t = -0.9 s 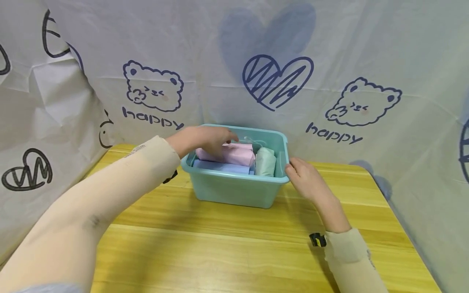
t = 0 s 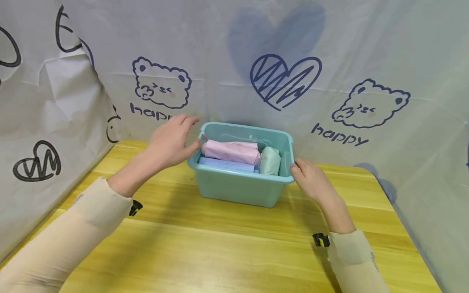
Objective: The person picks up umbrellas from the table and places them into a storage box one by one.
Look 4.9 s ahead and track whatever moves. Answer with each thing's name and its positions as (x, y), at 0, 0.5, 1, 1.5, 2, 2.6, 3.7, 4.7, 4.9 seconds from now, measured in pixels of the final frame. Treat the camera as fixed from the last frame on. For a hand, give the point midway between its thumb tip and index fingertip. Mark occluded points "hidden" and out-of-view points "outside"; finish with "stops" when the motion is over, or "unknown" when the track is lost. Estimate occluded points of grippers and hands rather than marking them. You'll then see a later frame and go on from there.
mint green patterned folded umbrella: hidden (98, 223) (98, 223) (94, 223) (96, 222) (111, 206) (146, 160) (194, 134) (211, 133)
left hand: (199, 131) (160, 156) (132, 187) (118, 206) (114, 208) (128, 193) (157, 152) (203, 130) (219, 128)

